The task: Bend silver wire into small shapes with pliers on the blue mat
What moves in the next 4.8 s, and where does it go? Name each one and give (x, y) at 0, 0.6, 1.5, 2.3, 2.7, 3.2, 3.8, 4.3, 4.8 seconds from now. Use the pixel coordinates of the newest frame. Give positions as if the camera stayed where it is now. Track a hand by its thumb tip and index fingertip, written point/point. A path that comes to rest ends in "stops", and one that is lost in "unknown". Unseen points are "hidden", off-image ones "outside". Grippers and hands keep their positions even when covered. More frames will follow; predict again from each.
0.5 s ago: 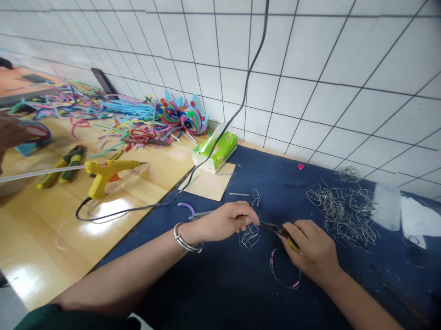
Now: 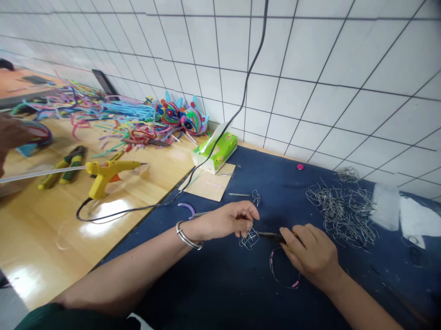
yellow-handled needle-nose pliers: (277, 237) (277, 239) (276, 243) (273, 246) (274, 244) (275, 239) (274, 241) stops
left hand: (253, 226)/(258, 220) (257, 226)/(257, 219) (255, 227)/(255, 219) (253, 230)/(259, 233) (254, 230)/(261, 232) (255, 219)/(253, 213) (256, 225)/(254, 218) stops
right hand: (286, 241)/(283, 231) (287, 242)/(282, 233) (287, 244)/(281, 237) (278, 250)/(277, 244) (278, 248)/(276, 243) (283, 244)/(280, 234) (285, 244)/(279, 236) (284, 245)/(278, 237) (281, 246)/(277, 238)

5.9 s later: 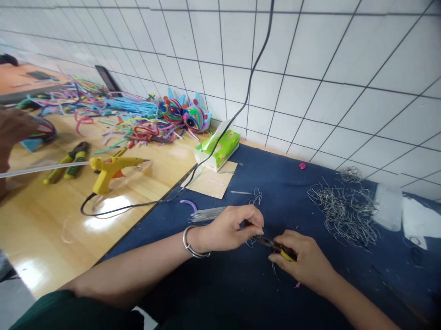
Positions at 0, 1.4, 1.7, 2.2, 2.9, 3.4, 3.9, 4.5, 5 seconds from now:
yellow-handled needle-nose pliers: (277, 247) (284, 228) (284, 229) (279, 233) (278, 236) (277, 237) (278, 237) (277, 238) (277, 242)
short silver wire piece: (260, 235) (260, 214) (260, 214) (260, 214) (260, 214) (260, 214) (260, 214) (260, 214) hidden
left hand: (261, 229)/(260, 231) (251, 226)/(251, 230) (251, 223)/(253, 228) (249, 223)/(250, 227) (258, 218)/(254, 224) (257, 218)/(254, 224) (257, 217)/(253, 223) (258, 220)/(254, 226) (255, 224)/(253, 231)
right hand: (274, 256)/(275, 253) (283, 234)/(283, 225) (282, 234)/(283, 225) (285, 238)/(283, 228) (285, 241)/(282, 229) (285, 242)/(281, 232) (286, 241)/(283, 231) (286, 241)/(282, 232) (279, 245)/(278, 240)

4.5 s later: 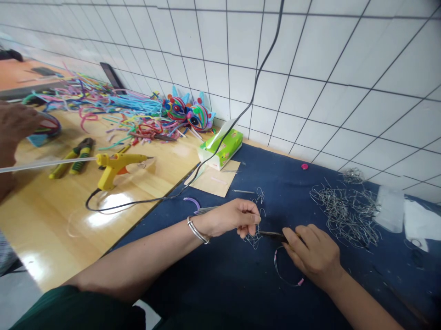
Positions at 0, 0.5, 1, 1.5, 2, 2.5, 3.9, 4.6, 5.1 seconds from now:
yellow-handled needle-nose pliers: (280, 237) (280, 240) (280, 242) (280, 236) (278, 236) (279, 235) (276, 239) (277, 245) (280, 236)
short silver wire piece: (259, 227) (260, 228) (262, 229) (260, 224) (260, 227) (261, 228) (260, 229) (262, 229) (259, 215)
left hand: (262, 218)/(258, 224) (260, 222)/(257, 229) (259, 228)/(260, 233) (261, 214)/(257, 219) (264, 219)/(260, 224) (264, 221)/(258, 224) (265, 219)/(259, 224) (261, 226)/(262, 230) (260, 208)/(258, 214)
right hand: (289, 240)/(285, 231) (282, 244)/(281, 239) (280, 249)/(279, 244) (287, 240)/(285, 230) (288, 239)/(283, 231) (289, 240)/(284, 231) (283, 245)/(281, 233) (275, 251)/(275, 245) (280, 242)/(280, 235)

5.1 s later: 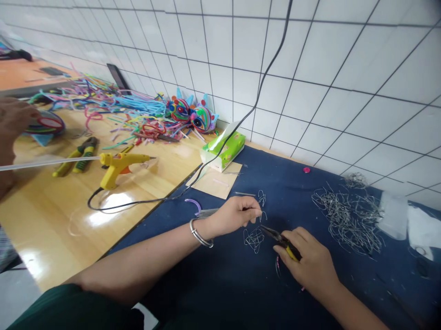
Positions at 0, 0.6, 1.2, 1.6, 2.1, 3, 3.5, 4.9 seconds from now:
yellow-handled needle-nose pliers: (282, 240) (283, 239) (285, 237) (285, 237) (285, 237) (289, 227) (289, 228) (284, 235)
left hand: (262, 212)/(260, 218) (263, 220)/(265, 225) (268, 221)/(264, 223) (269, 220)/(264, 222) (269, 220)/(265, 223) (263, 215)/(262, 218) (261, 220)/(262, 221) (266, 226)/(263, 227)
right hand: (281, 247)/(281, 239) (281, 246)/(282, 240) (283, 243)/(283, 238) (281, 244)/(283, 239) (282, 243)/(282, 238) (289, 234)/(291, 227) (290, 235)/(291, 227) (290, 242)/(289, 232)

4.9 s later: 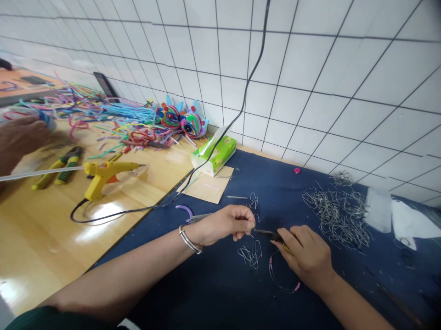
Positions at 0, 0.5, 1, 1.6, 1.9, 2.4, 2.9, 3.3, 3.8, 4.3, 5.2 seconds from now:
short silver wire piece: (253, 231) (258, 220) (255, 229) (253, 233) (253, 231) (253, 231) (253, 228) (254, 230) (254, 226) (252, 229) (253, 235)
right hand: (281, 242)/(280, 232) (283, 237)/(285, 228) (282, 242)/(281, 232) (285, 243)/(278, 234) (285, 242)/(279, 233) (284, 242)/(279, 234) (278, 245)/(278, 238) (277, 248)/(276, 242) (275, 245)/(274, 238) (282, 244)/(279, 234) (281, 245)/(275, 237)

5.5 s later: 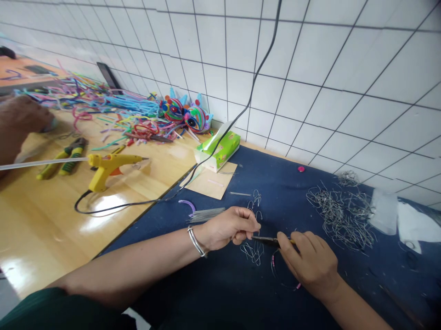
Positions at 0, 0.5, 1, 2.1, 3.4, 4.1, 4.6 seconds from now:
yellow-handled needle-nose pliers: (274, 240) (274, 241) (272, 240) (276, 248) (284, 230) (283, 230) (280, 235)
short silver wire piece: hidden hidden hidden hidden (261, 247) (264, 240) (262, 233)
left hand: (260, 227)/(254, 229) (260, 229)/(255, 231) (260, 222)/(258, 227) (256, 231)/(262, 235) (263, 241)/(263, 235) (259, 233)/(258, 236) (257, 221)/(260, 222)
right hand: (286, 244)/(279, 237) (287, 243)/(279, 237) (279, 246)/(278, 236) (273, 258)/(275, 255) (282, 234)/(282, 227) (283, 236)/(281, 228) (287, 239)/(283, 229)

